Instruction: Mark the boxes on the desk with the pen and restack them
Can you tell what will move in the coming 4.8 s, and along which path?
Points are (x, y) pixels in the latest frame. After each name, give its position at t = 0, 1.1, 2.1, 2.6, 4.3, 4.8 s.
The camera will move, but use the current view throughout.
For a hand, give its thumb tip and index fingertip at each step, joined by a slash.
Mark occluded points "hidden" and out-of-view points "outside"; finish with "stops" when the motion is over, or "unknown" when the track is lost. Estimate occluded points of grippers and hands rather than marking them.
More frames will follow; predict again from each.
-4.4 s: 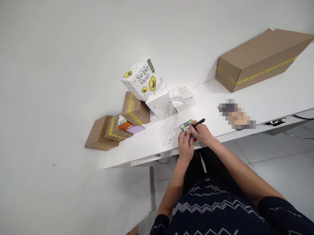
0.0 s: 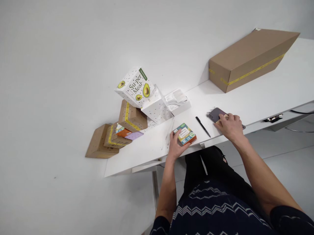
smartphone with picture case: (224, 120) (248, 114) stops
small colorful box with orange sides: (185, 135) (139, 144) stops
large cardboard box with yellow tape: (250, 59) (247, 57) (217, 75) (170, 133) (173, 132) (174, 133)
left hand: (188, 144)/(180, 130) (162, 145)/(156, 140) unknown
right hand: (216, 122)/(220, 115) (220, 72)/(231, 63) (212, 129)/(217, 115) (187, 164)/(184, 162) (199, 146)/(199, 135) (201, 146)/(200, 135)

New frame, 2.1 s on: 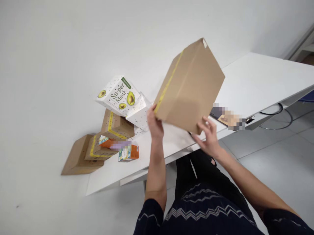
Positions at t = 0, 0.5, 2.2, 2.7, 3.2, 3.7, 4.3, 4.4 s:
large cardboard box with yellow tape: (190, 88) (156, 142) (158, 140) (159, 142) (151, 143) (152, 130) (151, 140) (155, 143)
right hand: (195, 136)/(197, 122) (173, 172)/(171, 171) (185, 152)/(185, 141) (186, 153)/(185, 141) (187, 150)/(187, 132) (183, 137)/(184, 128) (182, 145)/(180, 132) (182, 146)/(180, 132)

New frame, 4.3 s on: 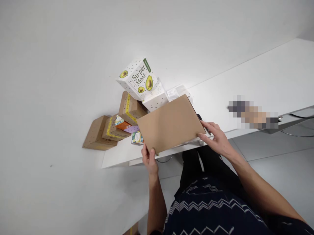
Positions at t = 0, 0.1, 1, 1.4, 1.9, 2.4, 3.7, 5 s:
black pen: (201, 119) (201, 119) (232, 110) (225, 113) (196, 115) (195, 116) hidden hidden
smartphone with picture case: (252, 114) (252, 114) (252, 114) (252, 114) (252, 114) (252, 114) (249, 114) (194, 141)
large cardboard box with yellow tape: (171, 124) (174, 127) (181, 123) (179, 122) (179, 121) (180, 120) (181, 121) hidden
left hand: (152, 150)/(145, 142) (151, 149)/(145, 142) (158, 143)/(152, 135) (185, 138)/(182, 132) (191, 135)/(187, 129) stops
right hand: (200, 134)/(198, 121) (201, 134)/(199, 121) (224, 116)/(226, 117) (206, 115)/(202, 113) (187, 119)/(188, 122) (186, 119)/(188, 123) (224, 116)/(232, 109) (199, 131)/(182, 135)

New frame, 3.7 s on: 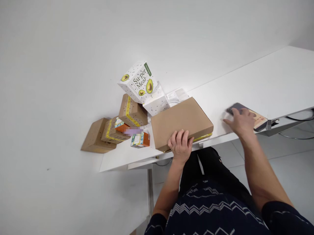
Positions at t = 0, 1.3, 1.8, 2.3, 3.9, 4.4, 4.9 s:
smartphone with picture case: (247, 117) (194, 143) (192, 142) (195, 140) (227, 123) stops
large cardboard box with yellow tape: (181, 123) hidden hidden (181, 123) (204, 97) (242, 76) (238, 71)
right hand: (223, 118)/(231, 111) (199, 133)/(182, 137) (194, 131)/(178, 135) (200, 129)/(183, 131) (228, 118)/(229, 105) (257, 89)/(269, 82) unknown

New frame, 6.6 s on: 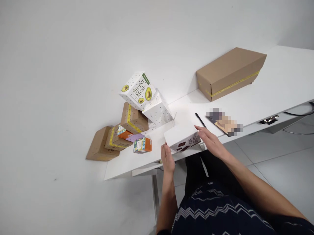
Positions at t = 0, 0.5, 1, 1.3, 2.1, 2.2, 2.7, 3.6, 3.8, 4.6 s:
black pen: (201, 121) (201, 121) (201, 121) (200, 120) (184, 121) (183, 119) (180, 122) (182, 122) (190, 118) (198, 126)
left hand: (166, 146)/(169, 141) (167, 148)/(168, 140) (168, 149)/(161, 137) (178, 147)/(165, 135) (181, 144)/(180, 138) (180, 143)/(180, 137) (180, 141)/(179, 137) (180, 141)/(179, 137) (180, 141)/(179, 137) (185, 141)/(179, 137)
right hand: (199, 132)/(193, 125) (197, 139)/(194, 131) (203, 135)/(199, 130) (204, 125)/(205, 125) (179, 124)/(178, 126) (177, 125)/(178, 127) (177, 129)/(178, 131) (176, 129)/(178, 132) (182, 121)/(182, 124) (208, 123)/(216, 118)

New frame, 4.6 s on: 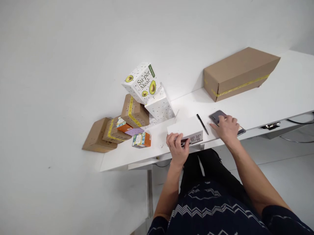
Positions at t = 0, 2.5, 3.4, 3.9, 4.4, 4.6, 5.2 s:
smartphone with picture case: (227, 123) (196, 145) (236, 123) stops
white box with chocolate pictures: (185, 131) (173, 130) (184, 132) (192, 105) (204, 89) (208, 83) (208, 83)
Super Meal avocado box: (141, 83) (141, 83) (141, 83) (141, 83) (141, 83) (141, 83) (144, 92)
left hand: (187, 139)/(182, 134) (186, 142)/(182, 135) (187, 141)/(182, 135) (164, 143)/(157, 138) (151, 125)/(144, 121) (143, 105)/(127, 98) (144, 104)/(129, 93)
right hand: (211, 123)/(219, 118) (201, 135)/(183, 137) (205, 135)/(202, 115) (196, 111)/(204, 96) unknown

